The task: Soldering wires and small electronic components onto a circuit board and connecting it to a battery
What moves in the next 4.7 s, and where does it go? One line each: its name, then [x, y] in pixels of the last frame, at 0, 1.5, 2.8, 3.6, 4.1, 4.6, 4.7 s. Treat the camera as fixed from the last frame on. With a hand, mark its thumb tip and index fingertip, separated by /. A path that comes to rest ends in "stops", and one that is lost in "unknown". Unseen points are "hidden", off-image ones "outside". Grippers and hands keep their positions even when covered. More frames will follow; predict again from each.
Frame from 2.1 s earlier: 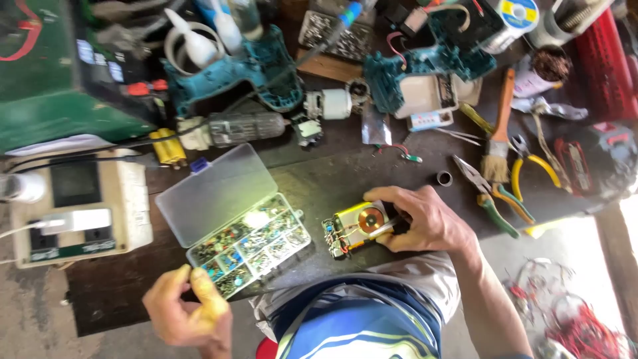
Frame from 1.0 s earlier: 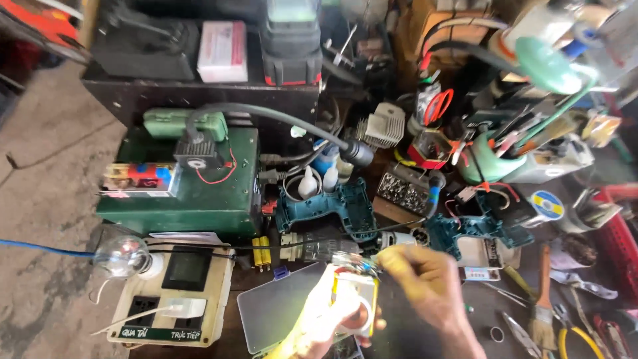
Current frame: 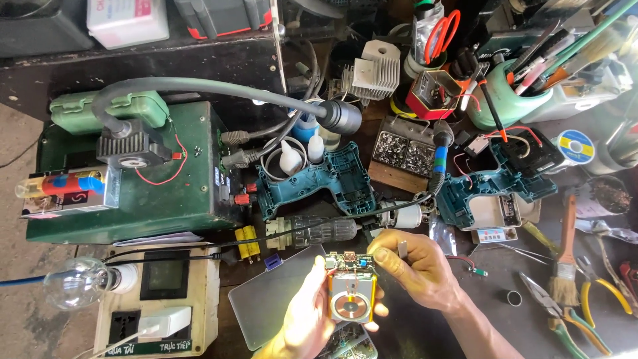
left hand: [319, 258]/[375, 274] [327, 256]/[380, 279] [341, 267]/[363, 265] [344, 266]/[357, 262] [347, 267]/[358, 264] [329, 252]/[364, 263] [328, 253]/[361, 260]
right hand: [379, 254]/[369, 261] [378, 249]/[374, 263] [380, 248]/[384, 270] [381, 249]/[382, 266] [380, 250]/[384, 268] [380, 252]/[382, 267] [379, 252]/[378, 262]

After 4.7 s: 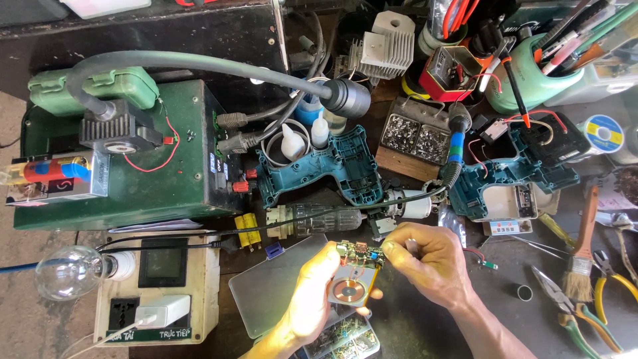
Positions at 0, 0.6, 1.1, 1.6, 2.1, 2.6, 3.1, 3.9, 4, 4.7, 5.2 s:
battery pack with copper coil and circuit board: [354, 275] [361, 279] [368, 281] [362, 290] [363, 292] [365, 292] [367, 294] [371, 287] [371, 287] [368, 293] [371, 292]
metal tweezers: [412, 245] [402, 245] [397, 251] [398, 249] [397, 246] stops
left hand: [333, 245]/[367, 252] [355, 265]/[368, 262] [362, 275]/[377, 272] [357, 269]/[368, 275] [356, 266]/[365, 277] [357, 267]/[368, 278] [359, 268]/[372, 272] [368, 283]/[379, 273] [368, 283]/[379, 273] [360, 267]/[372, 272] [366, 274]/[376, 271]
right hand: [387, 246]/[385, 256] [371, 262]/[373, 245] [363, 267]/[379, 265] [373, 256]/[380, 269] [376, 256]/[385, 270] [375, 259]/[389, 274] [376, 257]/[394, 274] [380, 261]/[385, 270] [379, 261]/[385, 270] [382, 259]/[393, 274] [381, 258]/[392, 271]

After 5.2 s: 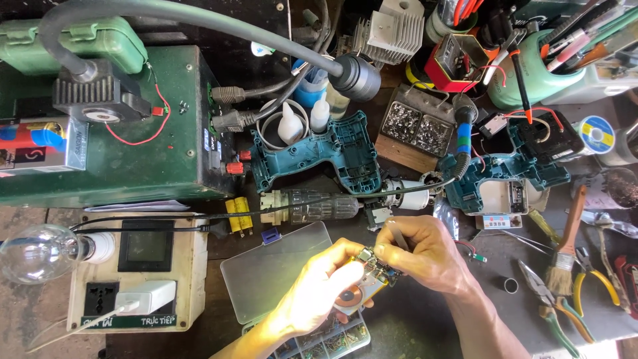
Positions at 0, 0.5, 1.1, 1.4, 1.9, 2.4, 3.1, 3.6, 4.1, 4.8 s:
battery pack with copper coil and circuit board: [366, 283] [350, 257] [356, 252] [353, 251] [321, 250] [322, 249] [330, 252] [351, 277] stops
metal tweezers: [399, 237] [408, 234] [404, 230] [396, 225] [397, 241] [399, 248] [401, 247] [398, 243] [398, 247] [446, 231]
left hand: [362, 265]/[370, 262] [355, 269]/[356, 243] [347, 262]/[347, 242] [330, 254]/[339, 241] [322, 282]/[333, 248] [318, 275]/[328, 247] [323, 266]/[326, 244] [351, 265]/[347, 247] [331, 245]/[343, 249] [333, 247]/[346, 253]
right hand: [378, 249]/[388, 263] [381, 260]/[375, 237] [375, 259]/[371, 228] [373, 246]/[365, 227] [368, 265]/[351, 235] [363, 269]/[346, 227] [369, 271]/[352, 226] [369, 255]/[403, 261] [367, 253]/[371, 260] [428, 230]/[397, 233]

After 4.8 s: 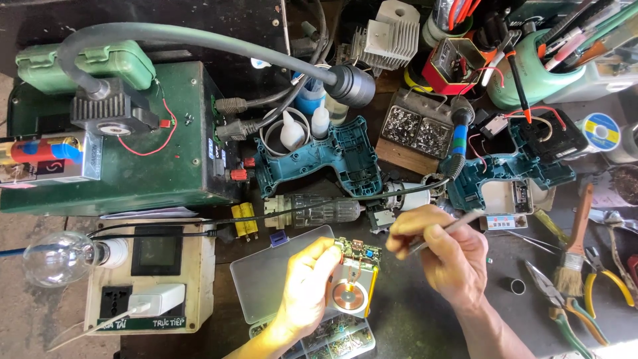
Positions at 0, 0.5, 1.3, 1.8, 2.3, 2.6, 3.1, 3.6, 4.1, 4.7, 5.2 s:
battery pack with copper coil and circuit board: [354, 277] [355, 282] [355, 284] [356, 286] [359, 285] [358, 285] [360, 288] [361, 289] stops
metal tweezers: [447, 229] [423, 249] [413, 273] [413, 282] [420, 265] [420, 264] [421, 263] [425, 269] [427, 266] [423, 250] [420, 253]
left hand: [338, 248]/[351, 254] [345, 257]/[354, 265] [348, 259]/[361, 259] [351, 261]/[361, 264] [352, 262]/[366, 261] [348, 258]/[360, 267] [353, 260]/[365, 270] [352, 262]/[364, 271] [353, 266]/[362, 279] stops
right hand: [429, 229]/[399, 232] [400, 251]/[386, 245] [378, 274]/[376, 265] [381, 280]/[376, 269] [380, 266]/[389, 260] [381, 267]/[391, 260] [383, 269]/[392, 263] [392, 275]/[391, 268] [391, 276]/[390, 269] [389, 267]/[395, 260] [386, 269]/[393, 261]

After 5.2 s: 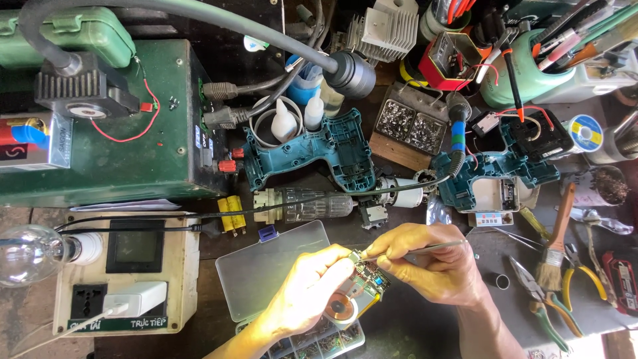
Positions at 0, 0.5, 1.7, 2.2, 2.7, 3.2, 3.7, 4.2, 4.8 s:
metal tweezers: [419, 250] [422, 255] [414, 235] [413, 250] [410, 261] [408, 280] [420, 272] [417, 276] [423, 279]
right hand: [383, 266]/[392, 258] [386, 271]/[389, 267] [385, 253]/[390, 244] [381, 268]/[387, 256] [374, 266]/[382, 261] [377, 276]/[381, 269] [387, 276]/[392, 271] [388, 283]/[389, 275] [395, 280]/[385, 279]

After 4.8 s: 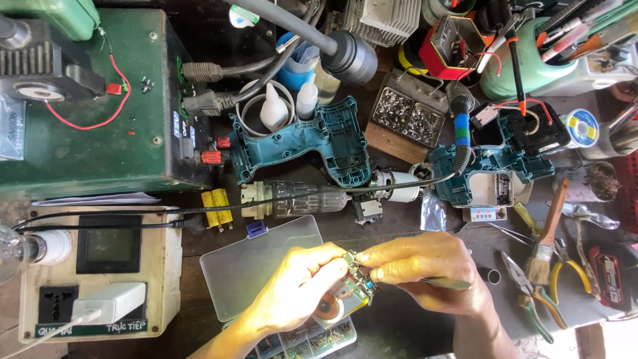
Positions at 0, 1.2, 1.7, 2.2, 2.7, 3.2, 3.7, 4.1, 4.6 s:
battery pack with copper coil and circuit board: [343, 292] [346, 298] [342, 297] [335, 273] [388, 306] [396, 336] [370, 286] [382, 321] [373, 342]
metal tweezers: [419, 278] [415, 239] [422, 252] [399, 221] [493, 235] [506, 256] [475, 238] [480, 238] [475, 242]
left hand: [344, 262]/[346, 282] [348, 271]/[355, 283] [344, 268]/[352, 282] [330, 246]/[339, 260] [367, 260]/[378, 275] [369, 312]/[376, 318] [380, 286]/[381, 269] [357, 285]/[370, 277] [364, 297]/[379, 279]
right hand: [389, 280]/[378, 278] [384, 260]/[389, 255] [383, 270]/[392, 254] [375, 233]/[372, 221] [454, 248]/[449, 228] [487, 259]/[469, 252] [454, 250]/[444, 236] [424, 256]/[444, 236] [413, 267]/[429, 242]

